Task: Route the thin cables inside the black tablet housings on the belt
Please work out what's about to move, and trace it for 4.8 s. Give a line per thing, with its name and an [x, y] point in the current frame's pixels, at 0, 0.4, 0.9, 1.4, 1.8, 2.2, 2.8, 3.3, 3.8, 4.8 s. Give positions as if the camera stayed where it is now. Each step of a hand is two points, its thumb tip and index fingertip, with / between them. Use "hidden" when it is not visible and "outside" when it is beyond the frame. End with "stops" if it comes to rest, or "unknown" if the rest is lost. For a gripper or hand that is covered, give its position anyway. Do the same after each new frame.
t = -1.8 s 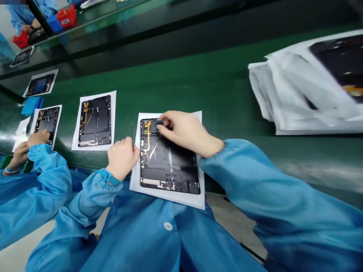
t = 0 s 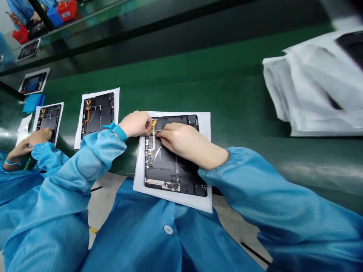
left hand: [144, 134]/[147, 135] [149, 133]/[150, 134] [154, 135]/[156, 136] [152, 131]/[152, 133] [152, 131]/[154, 131] [154, 132]/[152, 134] [155, 132]/[153, 134] [137, 141]/[141, 140] [140, 150]/[140, 147] [143, 152]/[140, 154]
right hand: [161, 137]/[157, 139] [162, 137]/[158, 139] [160, 136]/[160, 140] [160, 134]/[157, 136] [161, 134]/[159, 136] [166, 134]/[163, 138] [167, 134]/[163, 138] [169, 129]/[161, 129] [151, 151]/[150, 155] [149, 142]/[143, 144]

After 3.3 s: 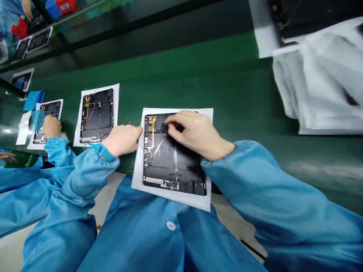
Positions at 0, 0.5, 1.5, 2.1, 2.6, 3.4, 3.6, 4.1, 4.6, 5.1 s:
left hand: [137, 139]/[141, 138] [140, 148]/[140, 145] [143, 149]/[139, 152] [143, 144]/[140, 145] [144, 137]/[140, 137] [145, 131]/[144, 132] [146, 130]/[148, 131] [149, 128]/[150, 130] [145, 147]/[140, 151] [144, 149]/[140, 150]
right hand: [169, 127]/[161, 127] [151, 149]/[149, 153] [149, 140]/[143, 142] [151, 132]/[144, 133] [151, 129]/[143, 128] [159, 132]/[158, 136] [161, 132]/[158, 135] [162, 129]/[160, 135] [163, 128]/[158, 132] [163, 128]/[158, 131]

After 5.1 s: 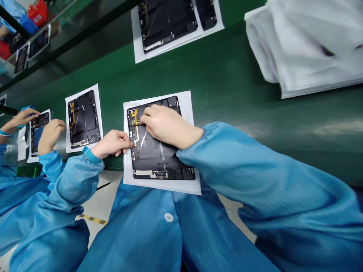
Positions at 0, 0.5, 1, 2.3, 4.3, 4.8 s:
black tablet housing on white sheet: [159, 140] [159, 140] [155, 146] [69, 127] stops
black tablet housing on white sheet: [167, 23] [167, 23] [167, 23] [167, 23] [41, 4] [117, 94]
black tablet housing on white sheet: [206, 14] [206, 14] [206, 14] [206, 14] [98, 19] [150, 82]
left hand: [132, 146]/[128, 148] [127, 154]/[120, 165] [134, 173]/[139, 183] [124, 156]/[125, 155] unknown
right hand: [146, 121]/[144, 126] [147, 122]/[141, 124] [147, 121]/[138, 123] [152, 49]/[161, 42] [113, 51]/[115, 54] [170, 96]/[170, 94]

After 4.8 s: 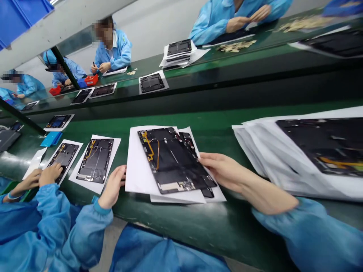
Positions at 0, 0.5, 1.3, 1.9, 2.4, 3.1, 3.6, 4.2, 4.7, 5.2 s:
black tablet housing on white sheet: [171, 159] [178, 180] [192, 186] [162, 188] [170, 187] [170, 205] [170, 205] stops
black tablet housing on white sheet: [192, 157] [196, 175] [207, 202] [216, 151] [227, 158] stops
left hand: [125, 167]/[129, 169] [147, 169]/[139, 162] [162, 166]/[151, 163] [140, 177]/[131, 176] [143, 176]/[139, 180] [140, 195]/[136, 188] [148, 190]/[146, 189] [135, 194]/[135, 183] [138, 186]/[138, 188] [138, 183]/[134, 185]
right hand: [192, 161]/[191, 159] [193, 180]/[190, 174] [194, 178]/[191, 169] [225, 153]/[232, 138] [180, 172]/[176, 176] [187, 196]/[185, 192] [193, 199]/[194, 182] [141, 170]/[142, 170] [149, 181]/[143, 182] [142, 176]/[138, 177]

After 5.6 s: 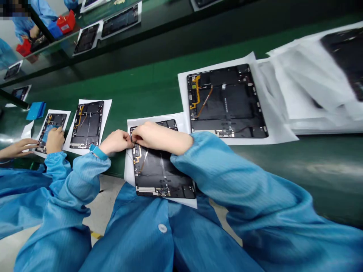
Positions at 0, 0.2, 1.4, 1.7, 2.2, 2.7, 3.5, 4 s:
left hand: [132, 146]/[128, 147] [132, 146]/[130, 146] [145, 141]/[146, 143] [145, 141]/[145, 143] [127, 154]/[130, 154] [131, 153]/[131, 138] [137, 168]/[132, 170] [135, 164]/[133, 165]
right hand: [138, 140]/[135, 143] [144, 142]/[140, 145] [154, 144]/[153, 146] [153, 144]/[152, 145] [164, 131]/[153, 132] [142, 161]/[141, 164] [140, 158]/[137, 162] [139, 152]/[134, 155]

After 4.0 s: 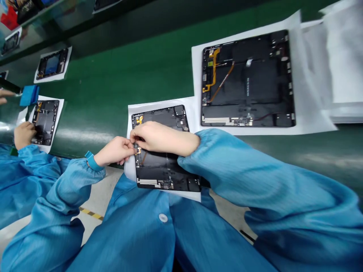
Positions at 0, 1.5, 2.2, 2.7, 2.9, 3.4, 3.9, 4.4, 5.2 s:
left hand: [134, 154]/[131, 155] [136, 140]/[129, 142] [132, 133]/[132, 134] [138, 128]/[138, 131] [138, 129]/[138, 131] [139, 130]/[139, 126] [138, 150]/[131, 157] [138, 152]/[130, 156] [141, 172]/[140, 183]
right hand: [139, 141]/[133, 144] [140, 127]/[134, 130] [144, 130]/[141, 134] [149, 130]/[148, 132] [150, 129]/[149, 132] [152, 132]/[150, 132] stops

